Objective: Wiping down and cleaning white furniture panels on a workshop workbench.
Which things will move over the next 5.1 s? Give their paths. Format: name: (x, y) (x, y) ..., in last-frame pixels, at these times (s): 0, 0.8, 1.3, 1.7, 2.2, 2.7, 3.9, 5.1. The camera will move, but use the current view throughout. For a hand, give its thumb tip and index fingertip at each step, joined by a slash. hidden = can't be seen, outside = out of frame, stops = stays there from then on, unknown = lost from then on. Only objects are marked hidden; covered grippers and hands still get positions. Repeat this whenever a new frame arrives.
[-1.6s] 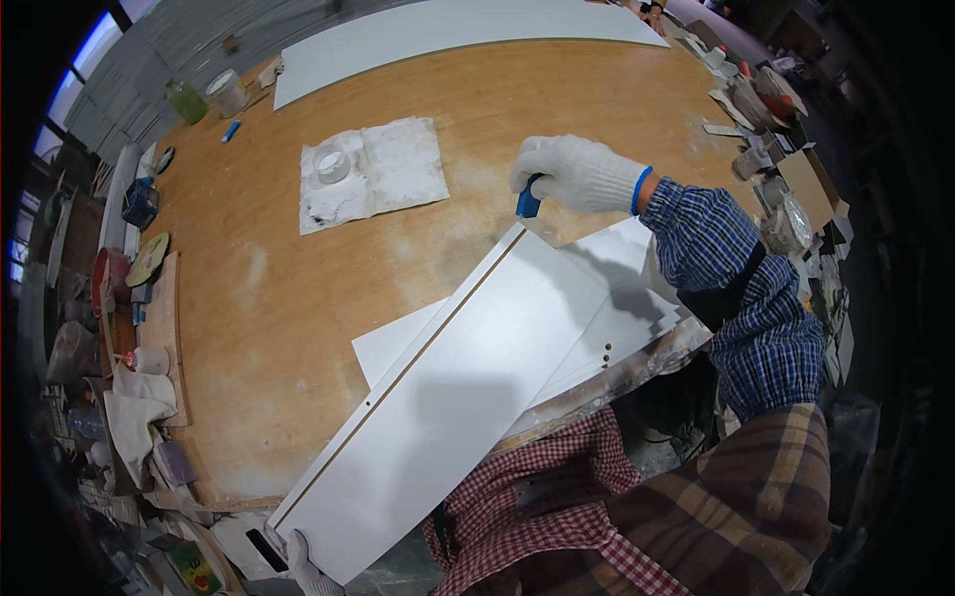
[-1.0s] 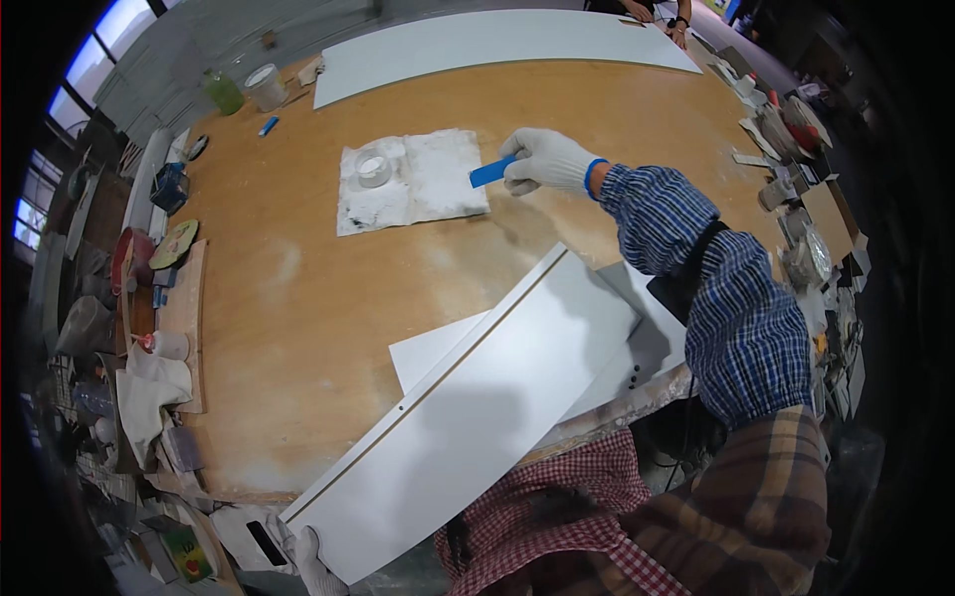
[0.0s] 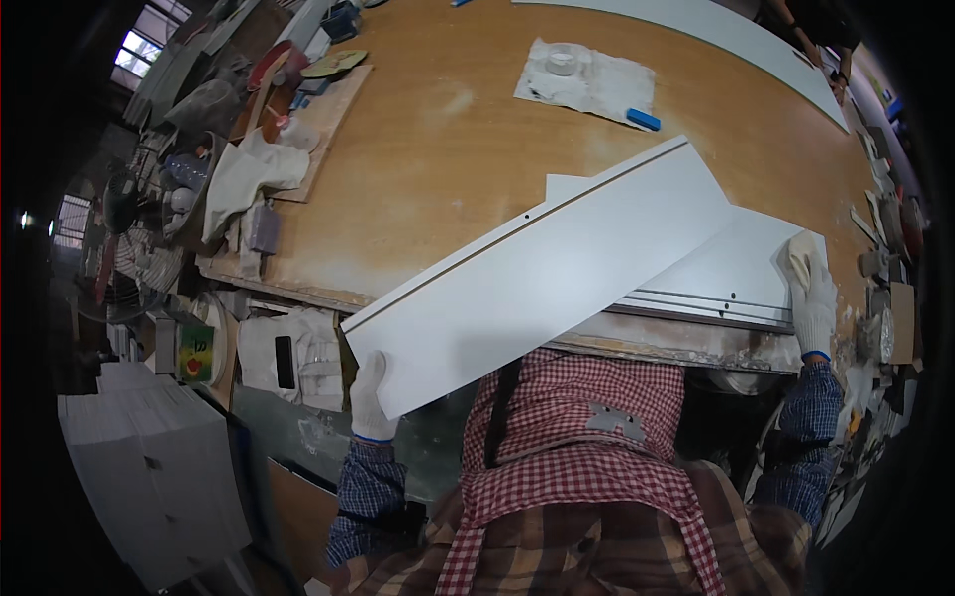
white grooved panel: (545, 276) (390, 230) (405, 217) stops
cream wiping cloth: (801, 261) (788, 251) (581, 247) (856, 262) (853, 260) (829, 255) (640, 221) (835, 246)
left hand: (376, 353)/(389, 340) (347, 354)/(375, 351) (508, 219)/(489, 198) (547, 213)/(521, 183) (548, 224)/(523, 188) (569, 227)/(540, 187) (551, 218)/(537, 197) (549, 219)/(526, 189)
right hand: (798, 282)/(815, 258) (778, 263)/(788, 245) (543, 268)/(543, 237) (781, 262)/(792, 240) (786, 272)/(800, 249) (770, 276)/(790, 249) (589, 258)/(588, 223) (771, 239)/(788, 217)

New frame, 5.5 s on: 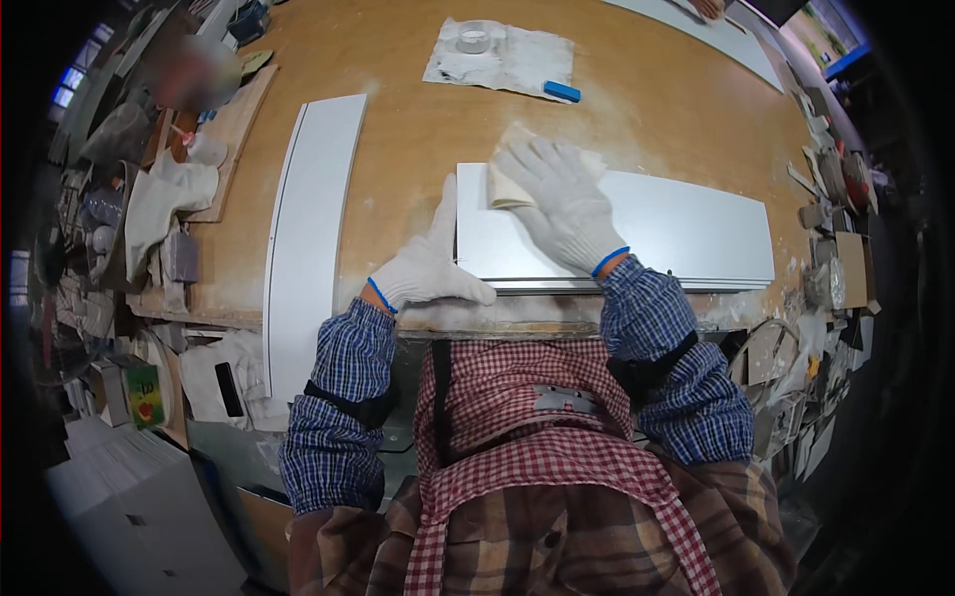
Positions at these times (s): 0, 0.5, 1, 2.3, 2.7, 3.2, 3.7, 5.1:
white grooved panel: (627, 228) (627, 228) (627, 228) (674, 242) (642, 229) (639, 257) (635, 252) (624, 247)
cream wiping cloth: (530, 171) (507, 335) (507, 229) (792, 335) (562, 313) (741, 209) (754, 218) (696, 235)
left hand: (491, 302)/(444, 183) (503, 286)/(453, 186) (454, 187)/(435, 141) (469, 332)/(476, 291) (435, 278)/(466, 260) (455, 296)/(477, 295) (466, 302)/(486, 312) (461, 279)/(513, 283)
right hand: (518, 202)/(512, 153) (538, 350)/(503, 322) (486, 266)/(481, 233) (780, 362)/(779, 336) (552, 340)/(542, 298) (719, 204)/(734, 188) (738, 223)/(750, 200) (681, 256)/(693, 223)

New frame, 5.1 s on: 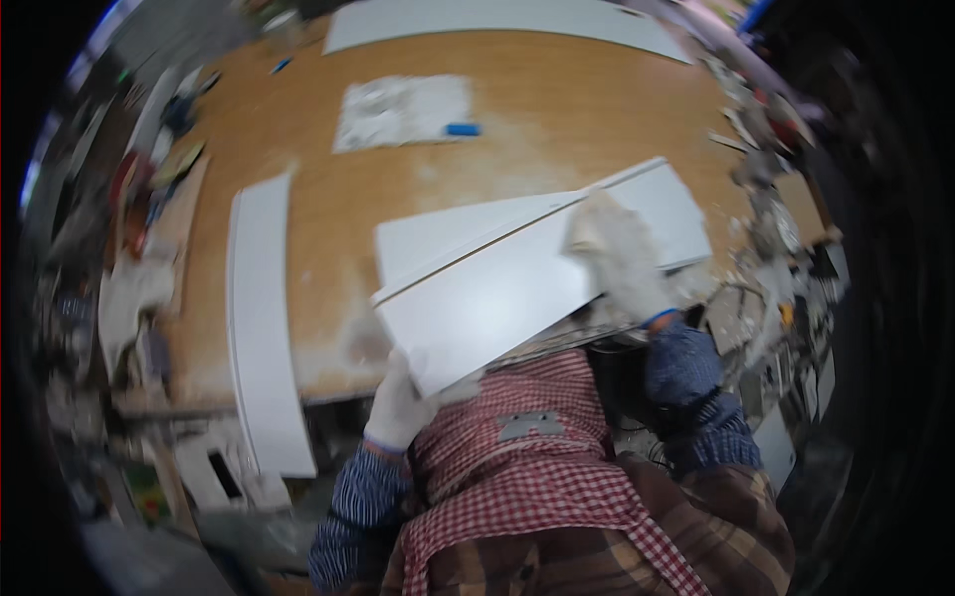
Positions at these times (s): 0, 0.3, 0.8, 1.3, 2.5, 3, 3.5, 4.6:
white grooved panel: (537, 265) (544, 254) (520, 264) (532, 266) (505, 260) (466, 248) (447, 249) (475, 271)
cream wiping cloth: (600, 231) (491, 305) (578, 190) (587, 251) (630, 227) (436, 286) (403, 164) (537, 188)
left hand: (388, 341)/(442, 331) (379, 347)/(406, 344) (392, 344)/(417, 343) (352, 332)/(418, 324) (335, 329)/(354, 338) (374, 304)/(377, 295) (389, 305)/(396, 308) (392, 331)/(395, 326)
right hand: (590, 256)/(594, 220) (478, 339)/(469, 311) (556, 210)/(557, 177) (586, 279)/(581, 238) (620, 253)/(621, 223) (467, 320)/(428, 282) (426, 172)/(395, 150) (461, 131)/(467, 123)

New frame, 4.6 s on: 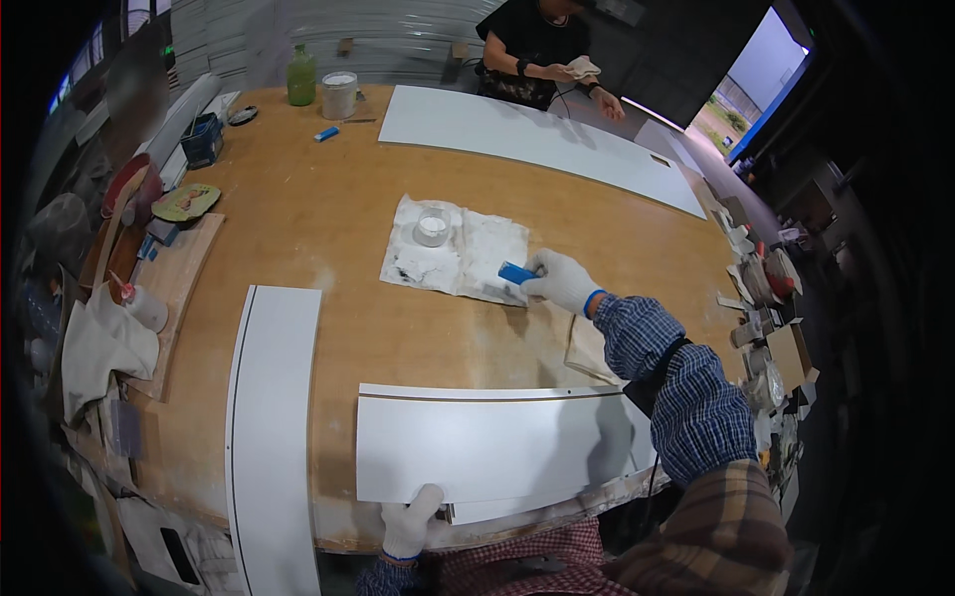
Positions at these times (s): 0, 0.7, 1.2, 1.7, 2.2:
small blue scraper: (518, 274) (434, 190) (432, 206) stops
left hand: (434, 489)/(436, 483) (450, 499)/(448, 474) (457, 509)/(456, 482) stops
right hand: (526, 286)/(530, 277) (445, 194)/(444, 181) (440, 202)/(436, 192) (443, 210)/(440, 203) (440, 212)/(436, 206)

